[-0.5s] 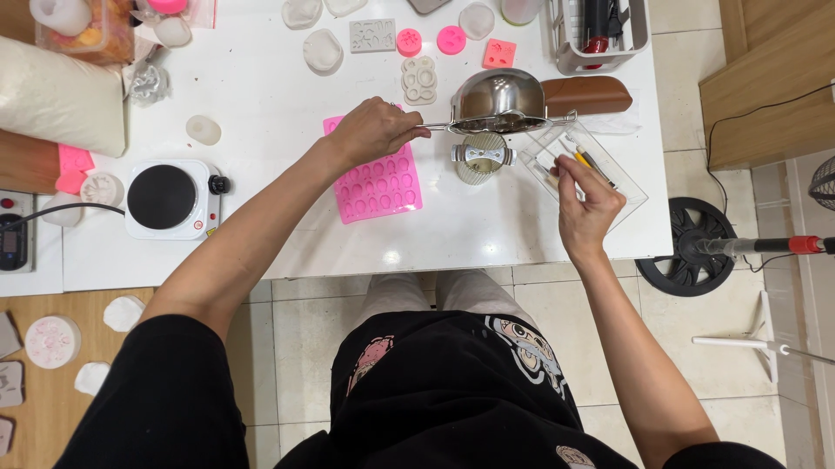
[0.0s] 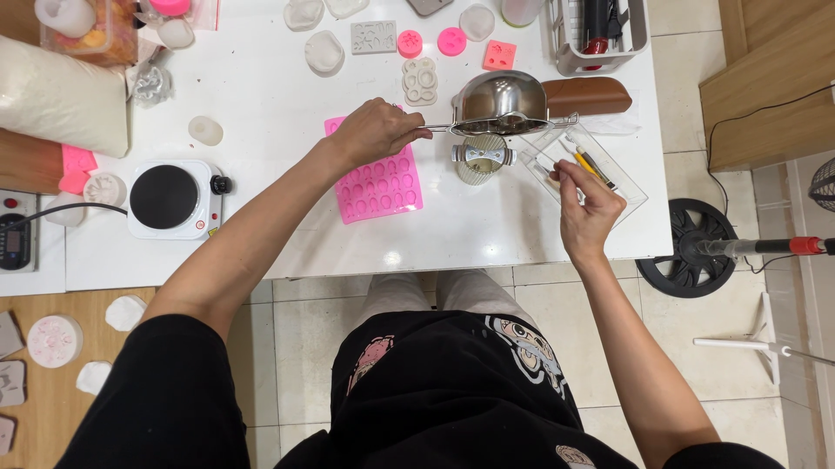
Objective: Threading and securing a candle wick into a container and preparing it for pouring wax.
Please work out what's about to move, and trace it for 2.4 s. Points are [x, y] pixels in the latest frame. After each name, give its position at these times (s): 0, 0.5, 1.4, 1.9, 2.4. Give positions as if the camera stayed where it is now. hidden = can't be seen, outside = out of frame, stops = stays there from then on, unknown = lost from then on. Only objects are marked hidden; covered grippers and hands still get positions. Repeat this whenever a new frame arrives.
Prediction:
thin metal stirring rod: [551, 172] [542, 153] stops

